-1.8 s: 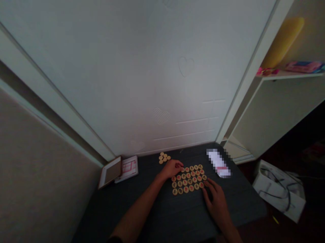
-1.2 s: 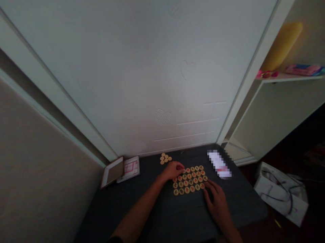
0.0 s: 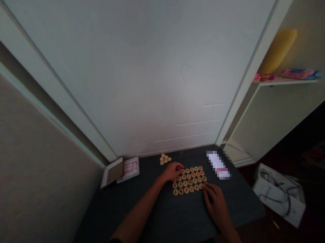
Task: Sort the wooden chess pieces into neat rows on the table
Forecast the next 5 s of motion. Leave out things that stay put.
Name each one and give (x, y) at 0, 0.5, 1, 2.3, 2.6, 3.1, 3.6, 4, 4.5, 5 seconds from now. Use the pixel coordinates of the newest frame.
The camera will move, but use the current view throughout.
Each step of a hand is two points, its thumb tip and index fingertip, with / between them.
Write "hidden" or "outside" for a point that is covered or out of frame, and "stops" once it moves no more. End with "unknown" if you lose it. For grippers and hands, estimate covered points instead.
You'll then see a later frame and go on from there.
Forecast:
round wooden chess piece: (161, 163) (162, 163) (162, 163) (175, 207) (175, 206) (175, 206) (174, 204) (176, 207) (176, 208) (174, 204)
left hand: (183, 171)/(184, 170) (169, 162)/(171, 161) (163, 169)/(164, 165) (175, 210)/(177, 207) (175, 207)/(176, 206) (174, 205)/(175, 205) (174, 207)/(175, 203) (178, 212)/(179, 205) (177, 211)/(179, 205) (175, 207)/(176, 201)
right hand: (205, 193)/(203, 187) (205, 193)/(203, 187) (198, 205)/(194, 199) (179, 213)/(175, 208) (178, 213)/(174, 208) (177, 213)/(174, 206) (179, 211)/(175, 204) (178, 209)/(178, 208) (179, 208)/(178, 207) (177, 210)/(175, 202)

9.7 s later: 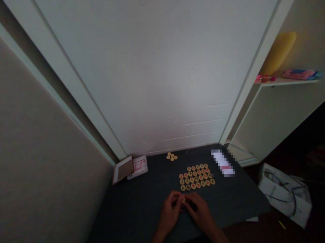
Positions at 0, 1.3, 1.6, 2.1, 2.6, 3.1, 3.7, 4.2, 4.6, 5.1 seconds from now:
round wooden chess piece: (183, 199) (185, 197) (185, 196) (184, 197) (181, 172) (185, 165) (185, 168) stops
left hand: (183, 197)/(184, 198) (186, 201)/(187, 198) (186, 200)/(187, 197) (186, 197)/(185, 200) (183, 173)/(181, 173) (186, 167)/(185, 167) stops
right hand: (185, 205)/(182, 199) (186, 199)/(185, 199) (188, 199)/(185, 198) (186, 205)/(183, 200) (192, 196)/(189, 192) stops

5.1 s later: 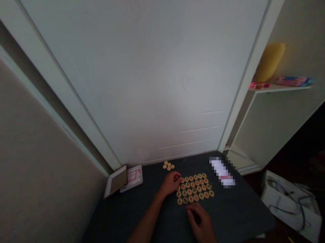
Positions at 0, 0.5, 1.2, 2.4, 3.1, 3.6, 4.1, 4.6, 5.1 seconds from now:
round wooden chess piece: (165, 167) (164, 167) (164, 171) (171, 179) (171, 181) (173, 182) (172, 181) (172, 163) (169, 159)
left hand: (181, 179)/(181, 177) (165, 168)/(167, 165) (166, 175)/(166, 171) (173, 180)/(172, 178) (173, 183)/(171, 180) (173, 182)/(172, 180) (172, 178)/(171, 177) (172, 163)/(173, 161) (168, 160)/(169, 157)
right hand: (189, 212)/(186, 210) (189, 212)/(187, 212) (189, 211)/(186, 207) (175, 183)/(171, 177) (175, 187)/(170, 179) (174, 187)/(171, 179) (174, 183)/(171, 176) (172, 166)/(171, 162) (168, 161)/(167, 158)

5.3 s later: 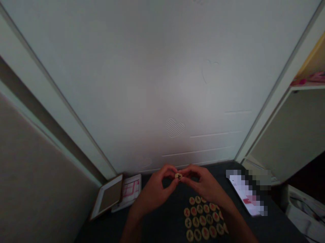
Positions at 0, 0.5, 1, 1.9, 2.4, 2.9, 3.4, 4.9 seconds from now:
round wooden chess piece: (179, 176) (180, 175) (180, 176) (186, 192) (186, 199) (186, 201) stops
left hand: (179, 179)/(180, 175) (181, 179)/(182, 174) (181, 178)/(183, 175) (187, 197)/(186, 193) (187, 201)/(186, 199) (186, 203)/(187, 201) (184, 196)/(186, 196) (171, 184)/(172, 182)
right hand: (181, 180)/(177, 175) (180, 176)/(180, 175) (182, 177)/(181, 175) (189, 194)/(187, 193) (194, 199)/(191, 197) (196, 202)/(194, 199) (198, 196)/(195, 197) (184, 185)/(180, 186)

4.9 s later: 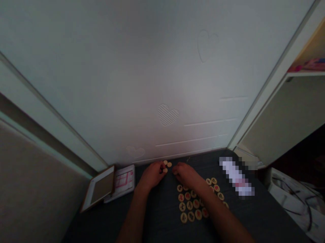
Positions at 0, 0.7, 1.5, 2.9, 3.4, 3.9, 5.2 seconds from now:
round wooden chess piece: (174, 170) (175, 168) outside stops
left hand: (164, 173)/(165, 171) (175, 172)/(177, 172) outside outside/(191, 240) outside/(191, 240) outside/(190, 238) outside/(188, 236)
right hand: (178, 173)/(173, 175) (176, 172)/(172, 167) outside outside outside outside outside

